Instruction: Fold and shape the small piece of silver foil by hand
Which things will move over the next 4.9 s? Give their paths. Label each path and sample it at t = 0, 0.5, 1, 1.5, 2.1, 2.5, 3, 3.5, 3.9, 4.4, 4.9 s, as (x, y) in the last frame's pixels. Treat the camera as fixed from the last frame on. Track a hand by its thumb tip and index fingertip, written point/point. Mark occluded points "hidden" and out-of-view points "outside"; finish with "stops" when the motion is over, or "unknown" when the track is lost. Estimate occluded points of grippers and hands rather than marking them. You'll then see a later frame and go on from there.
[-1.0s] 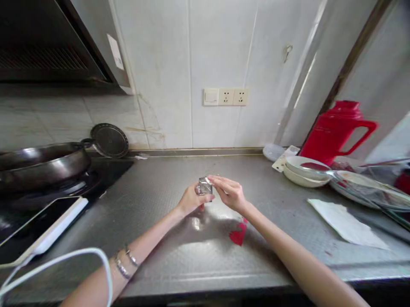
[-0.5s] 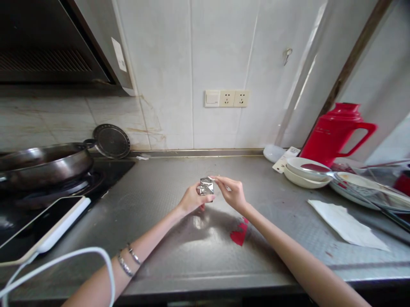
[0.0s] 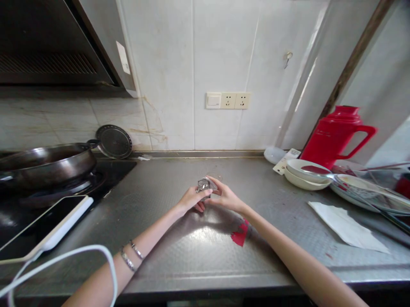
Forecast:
small shiny faceted glass cup: (204, 188) (205, 190) (206, 190) (205, 190) (207, 191) (208, 192) (209, 196) (209, 194) (206, 191) (205, 188) (204, 187)
left hand: (213, 190)/(208, 193) (215, 203)/(204, 178) (217, 201)/(209, 185) (218, 201)/(209, 184) (218, 205)/(210, 182) (217, 206)/(209, 181) (218, 208)/(213, 185) (217, 208)/(210, 181) (217, 202)/(210, 184) (215, 197)/(208, 183) (214, 196)/(208, 182)
right hand: (206, 202)/(204, 177) (207, 193)/(204, 181) (213, 179)/(211, 182) (215, 182)/(210, 180) (216, 186)/(208, 180) stops

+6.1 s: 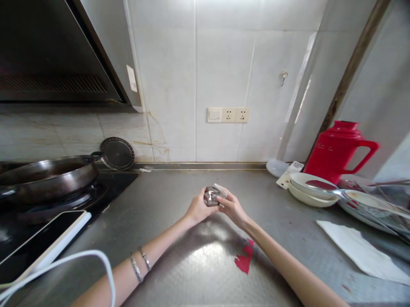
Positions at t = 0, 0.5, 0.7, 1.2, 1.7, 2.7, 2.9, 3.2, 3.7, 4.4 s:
small shiny faceted glass cup: (211, 196) (212, 202) (211, 204) (211, 204) (207, 201) (209, 204) (209, 203) (210, 204) (211, 208) (213, 210)
small folded white wipe: (220, 189) (218, 190) (217, 192) (219, 193) (215, 191) (212, 194) (213, 193) (214, 193) (210, 196) (212, 198)
left hand: (220, 207)/(213, 191) (219, 223)/(208, 184) (218, 221)/(210, 187) (222, 219)/(211, 195) (218, 214)/(208, 194) (219, 217)/(211, 197) (219, 216)/(211, 197) (220, 218)/(213, 197) (221, 221)/(214, 198) (223, 223)/(216, 199)
right hand: (217, 197)/(214, 186) (217, 195)/(212, 192) (215, 196)/(210, 194) (217, 194)/(215, 194) (221, 198)/(213, 192) (221, 203)/(209, 193) (222, 202)/(212, 191) (222, 201)/(212, 191) (216, 201)/(208, 197) (217, 202)/(209, 200)

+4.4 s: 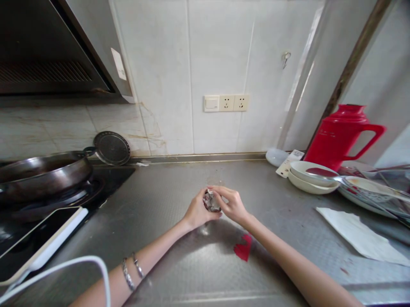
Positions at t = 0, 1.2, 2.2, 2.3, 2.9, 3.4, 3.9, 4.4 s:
small shiny faceted glass cup: (211, 201) (208, 197) (206, 196) (207, 196) (208, 193) (209, 195) (206, 197) (206, 198)
left hand: (221, 215)/(214, 190) (219, 209)/(213, 193) (219, 206)/(213, 192) (219, 206)/(213, 191) (217, 200)/(214, 196) (219, 204)/(216, 195) (216, 206)/(211, 191) (217, 208)/(212, 191)

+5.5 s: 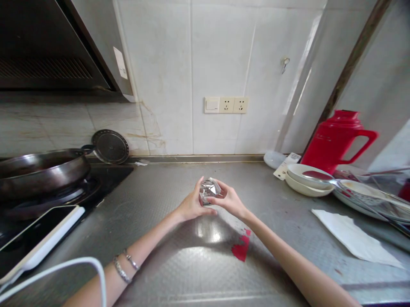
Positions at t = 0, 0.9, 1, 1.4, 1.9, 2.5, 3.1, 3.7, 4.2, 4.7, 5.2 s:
small shiny faceted glass cup: (209, 191) (208, 198) (207, 198) (209, 199) (208, 198) (208, 198) (208, 200) (207, 201) (208, 201) (209, 198) (208, 196)
small folded white wipe: (214, 182) (210, 186) (209, 187) (211, 187) (212, 187) (211, 188) (206, 191) (205, 194) (208, 191) (211, 187) (213, 186)
left hand: (216, 213)/(204, 176) (216, 213)/(209, 186) (216, 214)/(209, 187) (217, 215)/(211, 187) (216, 213)/(210, 186) (215, 214)/(210, 188) (212, 215)/(211, 190) (216, 215)/(211, 191) stops
right hand: (208, 199)/(206, 181) (212, 188)/(208, 187) (213, 191)/(206, 190) (216, 190)/(209, 188) (216, 189)/(210, 188) (214, 191)/(208, 189) (212, 196)/(205, 192) (212, 199)/(203, 195) (214, 196)/(206, 192) (217, 190)/(210, 188) (217, 190)/(211, 187)

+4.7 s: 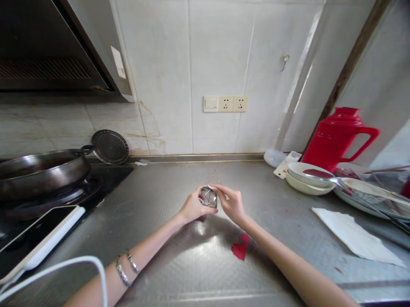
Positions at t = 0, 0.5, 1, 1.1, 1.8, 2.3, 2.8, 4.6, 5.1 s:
left hand: (217, 212)/(211, 190) (216, 207)/(211, 192) (217, 206)/(211, 192) (217, 207)/(211, 192) (213, 205)/(208, 192) (215, 203)/(208, 190) (215, 201)/(210, 190) (213, 210)/(204, 186) (212, 211)/(206, 187)
right hand: (216, 189)/(210, 187) (217, 189)/(210, 186) (217, 189)/(209, 185) (217, 191)/(209, 186) (212, 198)/(202, 194) (215, 190)/(209, 187) stops

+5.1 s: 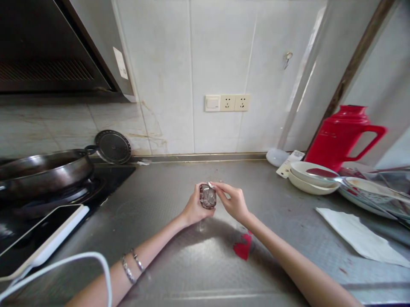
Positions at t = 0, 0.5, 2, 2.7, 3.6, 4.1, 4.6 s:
small shiny faceted glass cup: (208, 196) (209, 199) (207, 196) (205, 190) hidden hidden (202, 187)
small folded white wipe: (210, 185) (207, 189) (208, 187) (212, 184) (202, 179) (197, 186) (202, 190)
right hand: (216, 189)/(209, 186) (215, 195)/(205, 190) (216, 195)/(207, 188) (216, 186)/(210, 183) (201, 200)/(202, 179) (198, 209)/(193, 186) (209, 199)/(199, 195)

